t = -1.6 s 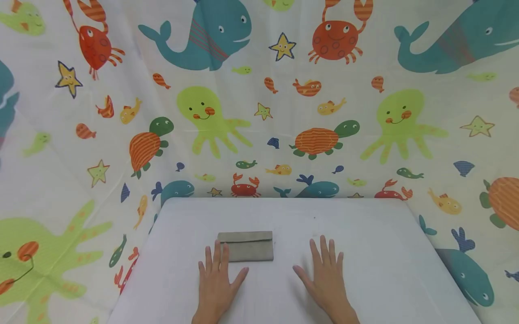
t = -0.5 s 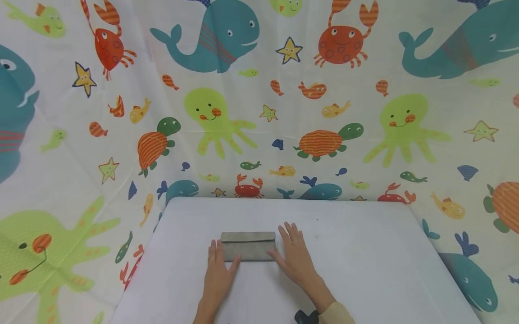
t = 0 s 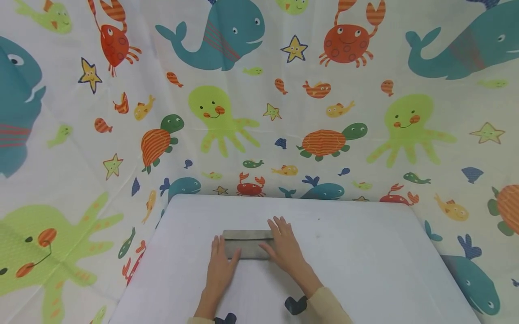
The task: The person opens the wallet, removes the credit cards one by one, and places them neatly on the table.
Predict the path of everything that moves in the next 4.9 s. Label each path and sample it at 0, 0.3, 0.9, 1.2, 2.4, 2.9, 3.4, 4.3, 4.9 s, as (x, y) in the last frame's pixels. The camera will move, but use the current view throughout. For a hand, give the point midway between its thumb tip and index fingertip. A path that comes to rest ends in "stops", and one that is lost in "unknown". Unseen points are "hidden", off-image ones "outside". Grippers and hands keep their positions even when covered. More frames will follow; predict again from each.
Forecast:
left hand: (225, 246) (226, 246) (232, 248) (234, 249) stops
right hand: (260, 233) (255, 233) (251, 237) (251, 240) (249, 237) (252, 238) (252, 237) (253, 232) (253, 231)

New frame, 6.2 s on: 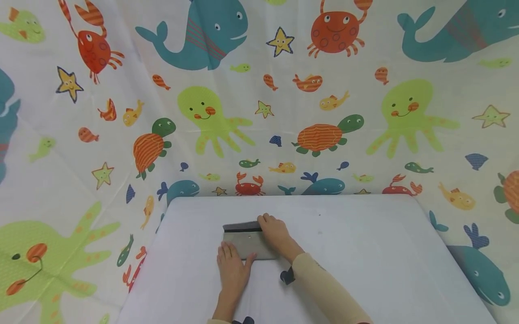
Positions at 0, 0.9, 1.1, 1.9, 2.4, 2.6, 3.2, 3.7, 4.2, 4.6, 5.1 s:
gray trifold wallet: (249, 243) (251, 241) (251, 241) (251, 240) (251, 240) (251, 241) (251, 242) (251, 244) (250, 249) (249, 252) (250, 254)
left hand: (236, 251) (236, 251) (236, 251) (234, 243) (232, 233) (232, 232) (224, 238) (216, 255) (218, 272) (219, 281) (221, 285)
right hand: (256, 225) (270, 226) stops

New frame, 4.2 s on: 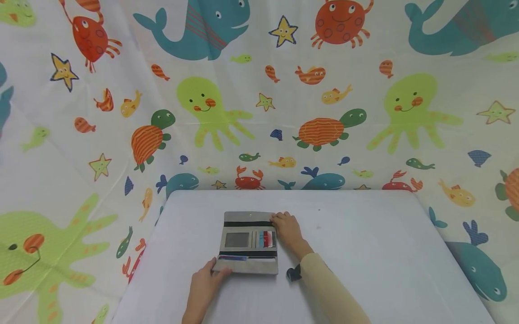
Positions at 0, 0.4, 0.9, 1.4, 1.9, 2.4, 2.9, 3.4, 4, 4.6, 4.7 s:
left hand: (217, 266) (218, 275) (220, 279) (226, 280) stops
right hand: (267, 222) (267, 221) (268, 223) (268, 225) (268, 225) (267, 225) (266, 230) (265, 242) (263, 260) (262, 268) (261, 269)

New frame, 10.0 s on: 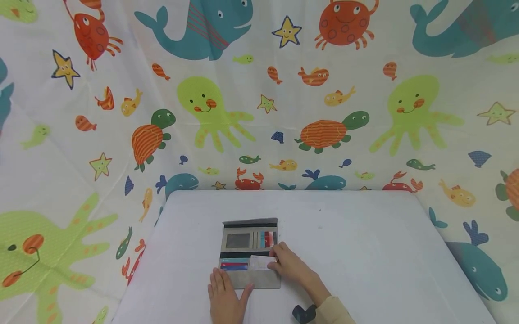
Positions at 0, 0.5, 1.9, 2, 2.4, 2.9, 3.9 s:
white credit card: (264, 263) (263, 262) (267, 252) (269, 251) (278, 244) (291, 235) (293, 217)
right hand: (264, 263) (264, 262) (269, 249) (270, 248) (284, 242) (295, 235) (299, 217)

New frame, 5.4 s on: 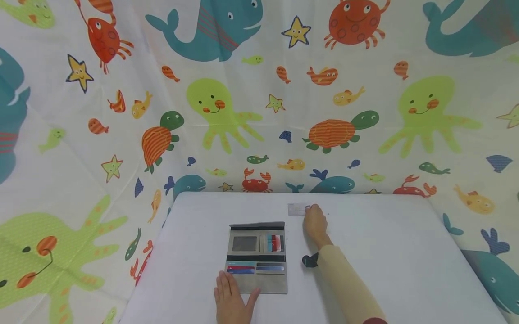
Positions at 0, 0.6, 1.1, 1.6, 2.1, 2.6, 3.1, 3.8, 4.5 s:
right hand: (306, 211) (306, 208) (307, 209) (305, 210) (303, 213) (298, 216) (290, 226) (275, 250) (272, 264)

